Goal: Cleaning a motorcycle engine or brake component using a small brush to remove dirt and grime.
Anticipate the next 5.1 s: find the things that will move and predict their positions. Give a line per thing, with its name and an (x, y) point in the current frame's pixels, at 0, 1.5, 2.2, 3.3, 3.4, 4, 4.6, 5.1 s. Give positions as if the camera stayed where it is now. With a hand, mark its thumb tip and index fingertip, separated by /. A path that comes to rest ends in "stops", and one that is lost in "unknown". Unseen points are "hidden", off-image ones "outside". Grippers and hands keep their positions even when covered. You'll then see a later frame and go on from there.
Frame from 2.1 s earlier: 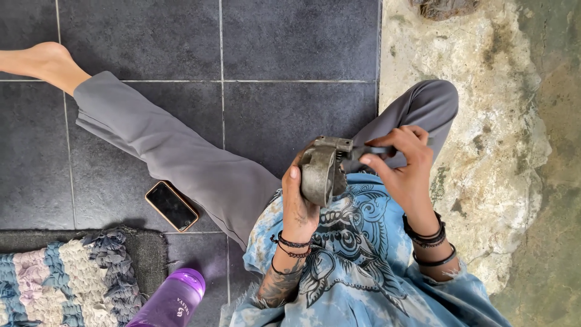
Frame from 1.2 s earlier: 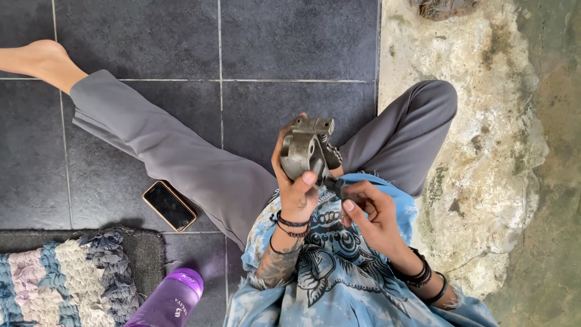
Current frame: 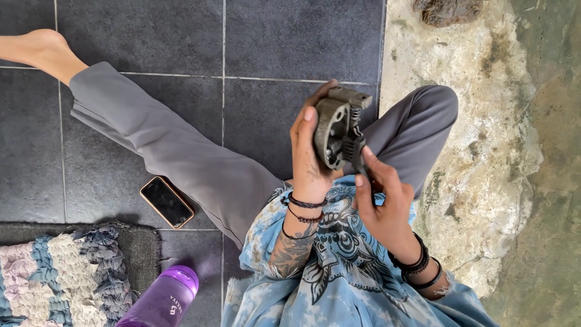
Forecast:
gray metal engine part: (340, 128) (337, 131) (341, 130) (353, 133) (354, 131) (360, 134) (348, 133) (344, 131)
small black brush: (361, 163) (356, 177) (357, 170) (356, 182) (360, 177) (370, 158) (353, 180) (352, 169)
left hand: (311, 106)/(331, 81) (315, 112)/(333, 86) (317, 111)/(334, 85) (340, 117)/(350, 93) (342, 118)/(352, 94) (348, 121)/(357, 96) (336, 117)/(344, 94) (331, 118)/(339, 93)
right hand: (361, 177)/(363, 149) (360, 186)/(361, 166) (358, 181)/(359, 159) (360, 191)/(363, 172) (363, 188)/(366, 167) (372, 173)/(379, 149) (358, 187)/(361, 168) (358, 182)/(361, 159)

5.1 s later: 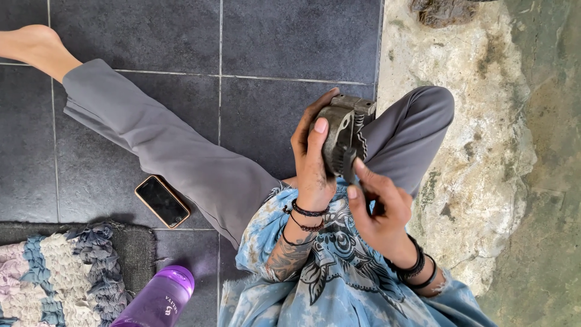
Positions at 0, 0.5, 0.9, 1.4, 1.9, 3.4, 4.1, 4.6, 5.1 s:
gray metal engine part: (343, 133) (346, 134) (347, 134) (350, 137) (357, 141) (324, 131) (338, 136) (333, 137) (321, 135)
small black brush: (350, 171) (358, 160) (364, 163) (363, 169) (376, 154) (353, 177) (364, 154) (360, 162) (351, 182)
left hand: (330, 119)/(338, 94) (333, 121)/(340, 95) (337, 121)/(343, 94) (332, 118)/(348, 96) (342, 121)/(358, 99) (296, 116)/(314, 89) (312, 122)/(322, 94) (305, 122)/(315, 95) (291, 123)/(303, 94)
right hand: (356, 183)/(360, 161) (362, 175)/(366, 151) (371, 177)/(378, 152) (366, 177)/(358, 161) (391, 158)/(364, 153) (363, 187)/(352, 169) (367, 168)/(370, 147) (361, 177)/(361, 156) (353, 191)/(346, 171)

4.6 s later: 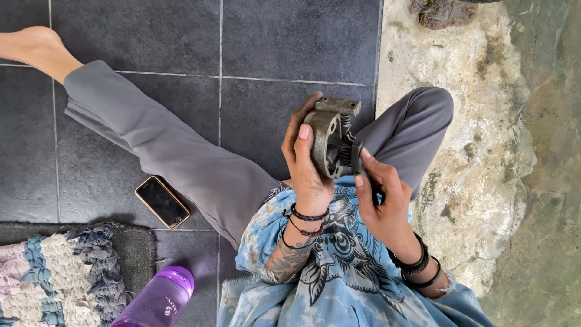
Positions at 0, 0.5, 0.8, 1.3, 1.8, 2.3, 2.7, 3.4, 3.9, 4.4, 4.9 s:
gray metal engine part: (330, 136) (319, 135) (324, 135) (323, 136) (334, 140) (320, 137) (315, 135) (342, 142) (342, 142) (338, 143) (347, 144)
small black brush: (358, 162) (349, 182) (356, 173) (358, 172) (360, 170) (350, 183) (350, 176) (363, 160) (368, 158) (366, 155) (378, 152)
left hand: (302, 122)/(313, 95) (289, 123)/(301, 94) (293, 124)/(305, 95) (294, 124)/(306, 95) (305, 130)/(320, 100) (289, 129)/(304, 98) (286, 131)/(297, 98) (326, 133)/(333, 104) (328, 135)/(336, 105) (324, 139)/(330, 107) (333, 139)/(336, 107)
right hand: (359, 177)/(359, 156) (351, 191)/(345, 171) (361, 187)/(355, 169) (359, 185)/(354, 167) (364, 182)/(364, 164) (356, 190)/(357, 174) (354, 185)/(353, 166) (374, 168)/(375, 149) (374, 170)/(378, 150) (373, 164)/(375, 146) (380, 162)/(385, 144)

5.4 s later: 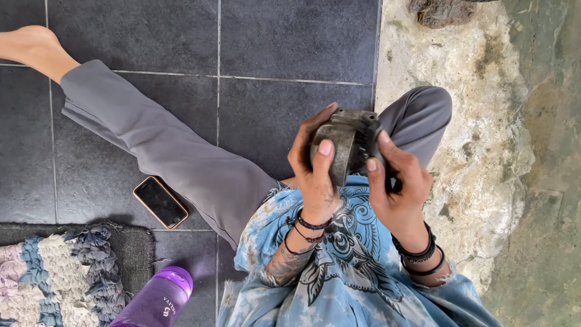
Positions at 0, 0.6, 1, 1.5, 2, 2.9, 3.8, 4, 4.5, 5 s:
gray metal engine part: (344, 144) (342, 143) (342, 142) (334, 144) (324, 142) (335, 141) (332, 144) (333, 144) (341, 147) (335, 147)
small black brush: (376, 149) (376, 153) (375, 151) (363, 156) (355, 165) (358, 162) (354, 171) stops
left hand: (331, 140)/(334, 108) (328, 134)/(331, 106) (326, 133)/(333, 104) (319, 133)/(328, 108) (311, 132)/(318, 106) (329, 137)/(329, 107) (317, 133)/(327, 108) (323, 137)/(332, 113) (330, 139)/(338, 118) (323, 138)/(330, 114)
right hand: (380, 157)/(384, 138) (378, 164)/(381, 145) (378, 163)/(380, 142) (369, 167)/(370, 146) (360, 173)/(359, 155) (361, 173)/(356, 154) (360, 181)/(358, 160) (361, 186)/(357, 164) (362, 187)/(357, 167) (361, 187)/(353, 169)

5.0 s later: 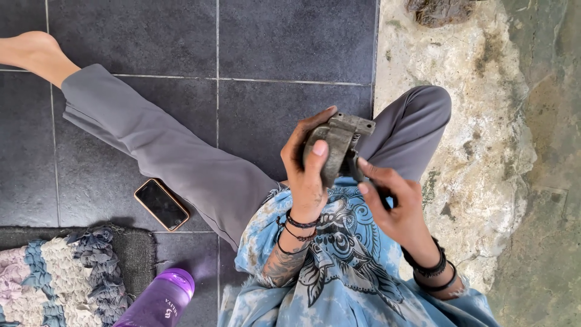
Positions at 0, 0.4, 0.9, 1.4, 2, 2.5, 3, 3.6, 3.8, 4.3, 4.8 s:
gray metal engine part: (336, 147) (340, 148) (323, 142) (328, 142) (332, 146) (335, 147) (333, 147) (331, 149) (334, 152) (337, 158) (337, 157)
small black brush: (357, 170) (354, 182) (347, 191) (354, 178) (357, 180) (357, 178) (353, 183) (345, 191) (346, 190) (356, 189) (351, 192)
left hand: (323, 137)/(331, 114) (331, 142)/(339, 118) (317, 135)/(324, 112) (316, 134)/(324, 110) (318, 139)/(327, 115) (322, 141)/(329, 118) (320, 142)/(326, 116) (324, 146)/(332, 119) (329, 153)/(337, 124) (330, 166)/(342, 128) (330, 166)/(342, 129)
right hand: (362, 187)/(354, 168) (356, 192)/(350, 171) (351, 199)/(341, 180) (362, 186)/(351, 169) (362, 192)/(351, 173) (365, 193)/(355, 176) (362, 195)/(350, 179) (365, 200)/(346, 192) (368, 198)/(349, 190) (379, 202)/(351, 180) (383, 207)/(352, 185)

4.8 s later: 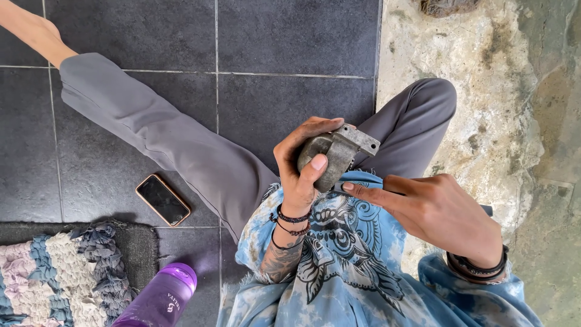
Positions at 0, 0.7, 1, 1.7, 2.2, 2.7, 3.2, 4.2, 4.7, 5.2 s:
gray metal engine part: (334, 154) (332, 153) (330, 152) (332, 150) (327, 149) (312, 142) (306, 139) (306, 139) (314, 141) (323, 139)
small black brush: (350, 189) (348, 187) (350, 187) (349, 189) (345, 186) (349, 182) (343, 183) (339, 180) (347, 162) (355, 152)
left hand: (327, 163)/(339, 126) (323, 160)/(337, 122) (320, 157)/(335, 119) (323, 155)/(334, 118) (313, 154)/(328, 117) (280, 135)/(302, 101) (278, 136)/(293, 100) (278, 136)/(292, 100) (306, 142)/(297, 111) (319, 143)/(310, 110)
right hand: (383, 204)/(350, 182) (375, 202)/(346, 184) (371, 199)/(345, 182) (376, 201)/(346, 184) (373, 201)/(350, 184) (352, 190)/(345, 175) (350, 188)/(344, 174) (348, 189)/(343, 173) (352, 172)/(351, 155) (358, 162)/(359, 143)

